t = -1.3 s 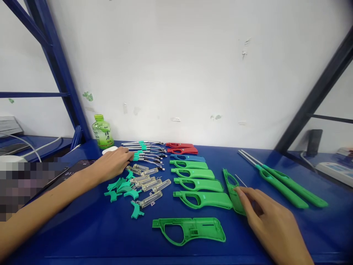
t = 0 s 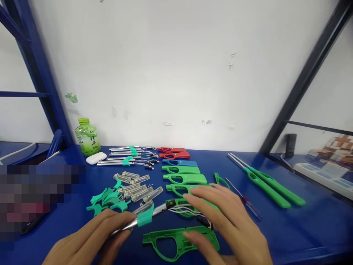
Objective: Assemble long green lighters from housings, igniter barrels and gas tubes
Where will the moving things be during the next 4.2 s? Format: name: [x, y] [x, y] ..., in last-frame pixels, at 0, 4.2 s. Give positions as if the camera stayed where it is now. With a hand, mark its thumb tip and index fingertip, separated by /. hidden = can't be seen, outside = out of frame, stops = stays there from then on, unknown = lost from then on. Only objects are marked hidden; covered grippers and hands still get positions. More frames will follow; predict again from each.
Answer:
metal igniter barrel with teal collar and wires: [146, 216] [161, 258]
right hand: [189, 226]/[186, 201] [189, 243]/[178, 242]

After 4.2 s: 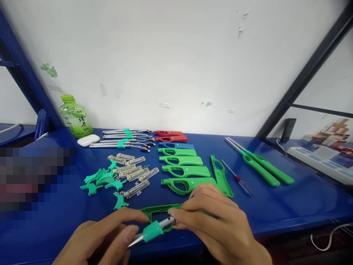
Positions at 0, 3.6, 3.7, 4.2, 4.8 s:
metal igniter barrel with teal collar and wires: [153, 231] [130, 218] [129, 218] [122, 217] [121, 217]
open green lighter housing half: [174, 214] [163, 219] stops
right hand: [182, 217]/[171, 217] [152, 213]/[149, 215] [151, 213]/[148, 214] [149, 209]/[146, 207] [147, 219]/[151, 211]

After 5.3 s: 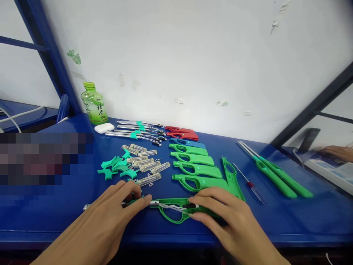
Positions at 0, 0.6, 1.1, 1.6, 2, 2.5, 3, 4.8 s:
metal igniter barrel with teal collar and wires: [134, 204] [134, 203] [134, 203] [134, 202] [135, 202] [136, 202] [136, 203] [141, 202]
left hand: [117, 207]/[153, 199] [116, 207]/[151, 199] [117, 207]/[154, 196] [141, 209]/[153, 189] [116, 209]/[152, 197] stops
right hand: [195, 212]/[187, 204] [192, 202]/[188, 205] [197, 212]/[188, 215] [192, 211]/[188, 207] [196, 207]/[192, 207] [199, 207]/[194, 210] [197, 210]/[191, 214] [195, 209]/[192, 210]

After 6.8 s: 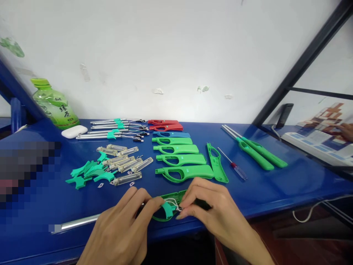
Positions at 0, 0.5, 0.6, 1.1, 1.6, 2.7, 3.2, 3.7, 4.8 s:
metal igniter barrel with teal collar and wires: [113, 213] [117, 207] [117, 207] [117, 207] [118, 202] [114, 206] [114, 208] [111, 210] [116, 203]
teal plastic trigger: [168, 210] [168, 208] [168, 208] [168, 209] [167, 204] [166, 203] [167, 203] [167, 203] [170, 202]
left hand: [140, 207]/[161, 201] [138, 205]/[161, 202] [138, 205]/[161, 203] [143, 203]/[161, 203] [141, 204]/[162, 197] [132, 209]/[139, 201] [108, 226]/[140, 203] [114, 222]/[141, 204] unknown
right hand: [174, 209]/[180, 215] [177, 207]/[185, 216] [178, 207]/[185, 217] [177, 209]/[181, 220] [172, 207]/[175, 203] [166, 206]/[164, 200] [168, 206]/[165, 200] [169, 206]/[165, 199] [175, 203]/[169, 196]

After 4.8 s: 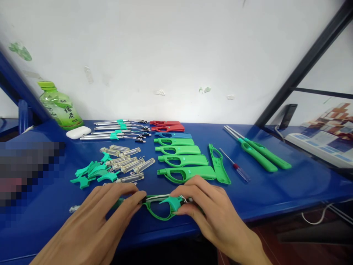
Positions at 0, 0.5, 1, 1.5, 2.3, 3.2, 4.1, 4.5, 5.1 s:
metal igniter barrel with teal collar and wires: [119, 202] [118, 207] [119, 208] [119, 211] [120, 212] [123, 198] [130, 198] [129, 197] [125, 200]

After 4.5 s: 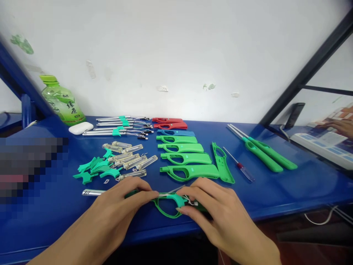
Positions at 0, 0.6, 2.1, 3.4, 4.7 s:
left hand: [137, 191]/[162, 197] [139, 196]/[160, 199] [132, 199]/[161, 195] [145, 205]/[171, 194] [143, 200]/[156, 194]
right hand: [181, 205]/[175, 197] [179, 205]/[174, 196] [181, 203]/[172, 195] [196, 199]/[193, 202] [191, 207]/[188, 196]

